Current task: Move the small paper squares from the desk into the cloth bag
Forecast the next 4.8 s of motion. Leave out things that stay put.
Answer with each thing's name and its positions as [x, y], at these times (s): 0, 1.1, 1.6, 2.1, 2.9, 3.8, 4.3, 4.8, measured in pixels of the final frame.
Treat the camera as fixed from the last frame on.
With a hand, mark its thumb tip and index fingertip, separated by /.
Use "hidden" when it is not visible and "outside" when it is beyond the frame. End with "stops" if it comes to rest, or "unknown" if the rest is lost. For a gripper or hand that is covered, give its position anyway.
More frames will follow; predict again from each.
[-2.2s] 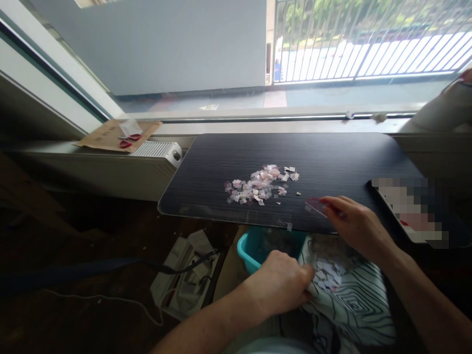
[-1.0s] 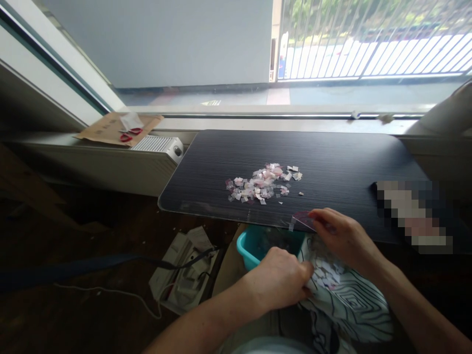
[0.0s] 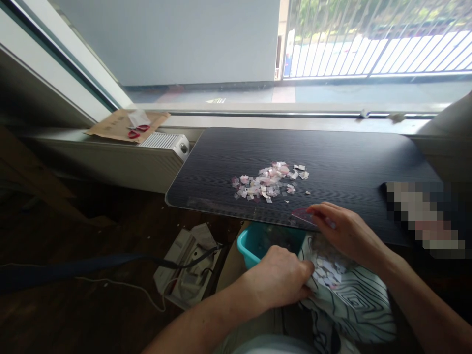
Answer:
translucent pink plastic scraper: [303, 215] [287, 226] [283, 230] [311, 194] [295, 220] [302, 194] [301, 200] [300, 205]
patterned mint cloth bag: [345, 290] [339, 291] [335, 290] [297, 263] [296, 263] [303, 269] [306, 271] [310, 270]
turquoise plastic tub: [268, 246] [263, 245] [259, 247] [233, 244] [230, 245] [237, 245] [241, 246] [244, 246]
left hand: [311, 291]/[303, 276] [305, 287]/[296, 272] [299, 289]/[291, 273] [265, 275]/[262, 269] [264, 274]/[259, 270] [269, 282]/[265, 275] [272, 283]/[269, 275] [278, 282]/[273, 273]
right hand: [311, 220]/[303, 219] [301, 229]/[290, 229] [302, 228]/[289, 227] [321, 192]/[311, 190] [308, 214]/[297, 214] [312, 195]/[302, 193] [310, 199]/[300, 199] [312, 207]/[301, 206]

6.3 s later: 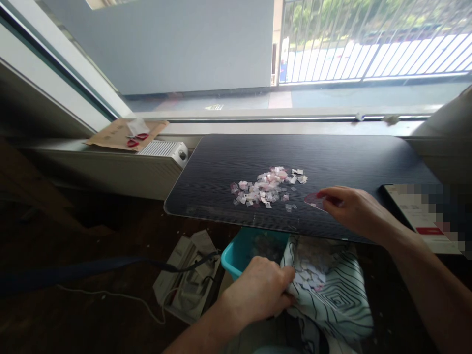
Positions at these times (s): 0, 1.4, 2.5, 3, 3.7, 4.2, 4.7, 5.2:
translucent pink plastic scraper: [314, 201] [297, 191] [299, 193] [303, 200] [295, 208] [300, 200] [299, 214] [272, 236]
patterned mint cloth bag: [327, 286] [327, 289] [327, 290] [335, 288] [342, 291] [342, 292] [341, 292] [324, 291]
turquoise plastic tub: [254, 256] [254, 256] [254, 257] [260, 255] [265, 255] [264, 255] [264, 256] [249, 253]
left hand: [291, 301]/[285, 286] [291, 303]/[284, 287] [291, 305]/[285, 288] [297, 305]/[290, 288] [305, 302]/[297, 285] [305, 300]/[296, 286] [304, 299]/[296, 284] [289, 298]/[281, 283]
right hand: [324, 200]/[315, 199] [307, 192]/[298, 192] [308, 191]/[298, 192] [315, 203]/[304, 200] [305, 212]/[297, 209] [305, 205]/[298, 201] [305, 219]/[296, 215] [287, 232]/[276, 232]

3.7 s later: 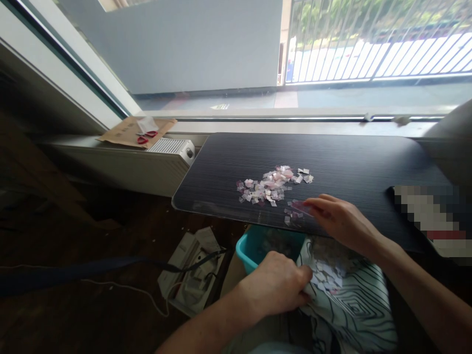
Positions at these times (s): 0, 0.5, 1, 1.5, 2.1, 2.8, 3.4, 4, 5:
translucent pink plastic scraper: [300, 206] [305, 199] [304, 213] [277, 233] [326, 229] [289, 168] [301, 186] [312, 197] [327, 226]
patterned mint cloth bag: [347, 290] [346, 291] [346, 291] [328, 289] [310, 271] [299, 265] [301, 270] [302, 272] [314, 274]
turquoise plastic tub: [269, 252] [269, 252] [268, 253] [254, 250] [243, 248] [238, 251] [238, 247] [240, 247] [248, 246]
left hand: [309, 299]/[300, 283] [309, 298]/[300, 283] [308, 297]/[300, 281] [292, 295]/[285, 280] [276, 282]/[272, 278] [270, 294]/[265, 279] [265, 286]/[264, 277] [269, 285]/[266, 277] [279, 280]/[277, 277]
right hand: [311, 211]/[302, 208] [311, 204]/[304, 200] [310, 218]/[301, 214] [293, 230]/[281, 229] [339, 229]/[327, 226] [298, 169]/[290, 168] [309, 189]/[300, 187] [323, 198]/[312, 194] [339, 222]/[324, 221]

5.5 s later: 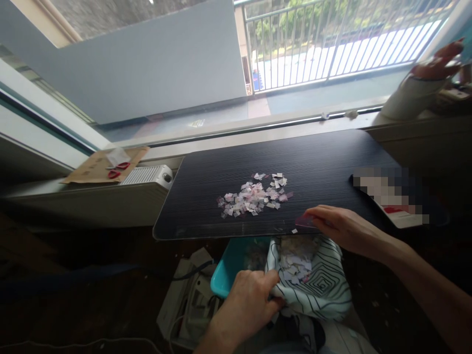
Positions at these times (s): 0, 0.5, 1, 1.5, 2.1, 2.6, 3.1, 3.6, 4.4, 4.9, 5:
translucent pink plastic scraper: [304, 222] [287, 204] [296, 237] [314, 240] [299, 278] [309, 272] [311, 273] [311, 235] [285, 198] [282, 199] [281, 208]
patterned mint cloth bag: [308, 276] [309, 281] [296, 284] [318, 292] [321, 301] [322, 298] [320, 290] [309, 277] [325, 282] [332, 283] [333, 283]
turquoise plastic tub: [241, 266] [240, 273] [228, 283] [253, 282] [255, 285] [257, 283] [256, 278] [246, 276] [255, 272] [262, 271] [262, 270]
left hand: [278, 297]/[274, 294] [279, 313]/[275, 308] [268, 322]/[265, 316] [287, 345]/[288, 328] [294, 338]/[292, 292] [297, 340]/[295, 295] [298, 327]/[291, 310] [283, 316]/[280, 310] [295, 324]/[288, 314] [304, 324]/[295, 313] [304, 323]/[296, 313]
right hand: [316, 221]/[304, 220] [297, 206]/[286, 202] [304, 230]/[293, 229] [324, 245]/[320, 236] [317, 274]/[310, 277] [321, 270]/[317, 274] [325, 273]/[322, 278] [324, 238]/[319, 237] [293, 200]/[290, 199] [290, 202]/[288, 201] [289, 207]/[287, 206]

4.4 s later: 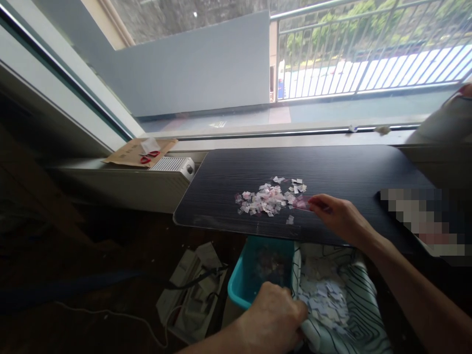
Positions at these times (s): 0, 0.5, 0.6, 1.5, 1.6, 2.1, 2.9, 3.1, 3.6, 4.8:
translucent pink plastic scraper: [303, 204] [300, 204] [298, 213] [297, 220] [295, 226] [295, 220] [330, 223] [339, 232] [296, 231] [329, 245]
patterned mint cloth bag: [338, 297] [346, 300] [347, 300] [348, 302] [349, 302] [346, 302] [345, 302] [341, 299] [339, 299] [309, 279]
turquoise plastic tub: [263, 272] [270, 273] [271, 272] [271, 271] [271, 271] [269, 269] [267, 269] [264, 268] [264, 268] [243, 269]
left hand: [301, 334]/[293, 322] [311, 336]/[301, 323] [311, 336]/[303, 323] [314, 332]/[305, 321] [314, 332]/[305, 321] [312, 327]/[303, 316] [308, 323]/[301, 313] [302, 316]/[297, 311] [305, 316]/[299, 305] [280, 304]/[275, 301]
right hand: [312, 207]/[308, 205] [308, 208]/[305, 207] [307, 213]/[304, 213] [307, 223]/[303, 222] [306, 224]/[302, 223] [305, 225]/[301, 223] [341, 228]/[338, 229] [351, 238]/[351, 239] [310, 234]/[304, 232] [342, 246]/[339, 248]

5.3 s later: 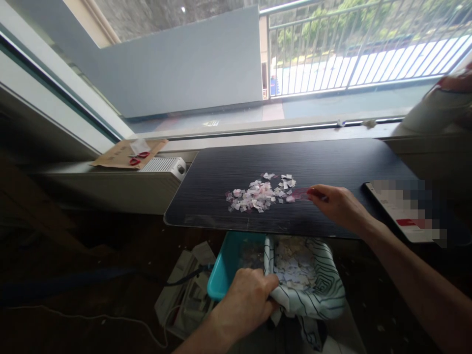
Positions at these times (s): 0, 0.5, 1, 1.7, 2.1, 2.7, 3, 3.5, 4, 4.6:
translucent pink plastic scraper: [302, 195] [298, 201] [299, 200] [299, 204] [291, 209] [301, 213] [295, 211] [285, 207] [285, 231] [275, 225]
patterned mint cloth bag: [304, 277] [308, 280] [309, 279] [331, 287] [339, 290] [340, 292] [339, 291] [337, 291] [336, 293] [330, 290]
turquoise plastic tub: [238, 265] [240, 265] [241, 264] [258, 264] [263, 265] [263, 263] [263, 263] [262, 264] [260, 263] [256, 263]
left hand: [274, 298]/[270, 298] [277, 299]/[272, 298] [278, 302]/[273, 299] [299, 312]/[292, 303] [303, 313]/[296, 302] [307, 313]/[298, 304] [307, 313]/[298, 303] [306, 311]/[297, 301] [306, 309]/[296, 299] [300, 306]/[291, 297]
right hand: [312, 198]/[307, 199] [308, 199]/[305, 200] [310, 200]/[308, 203] [310, 204]/[306, 204] [300, 208]/[297, 208] [309, 219]/[305, 218] [305, 217]/[300, 216] [296, 211]/[291, 209] [299, 227]/[293, 227] [287, 225]/[283, 226]

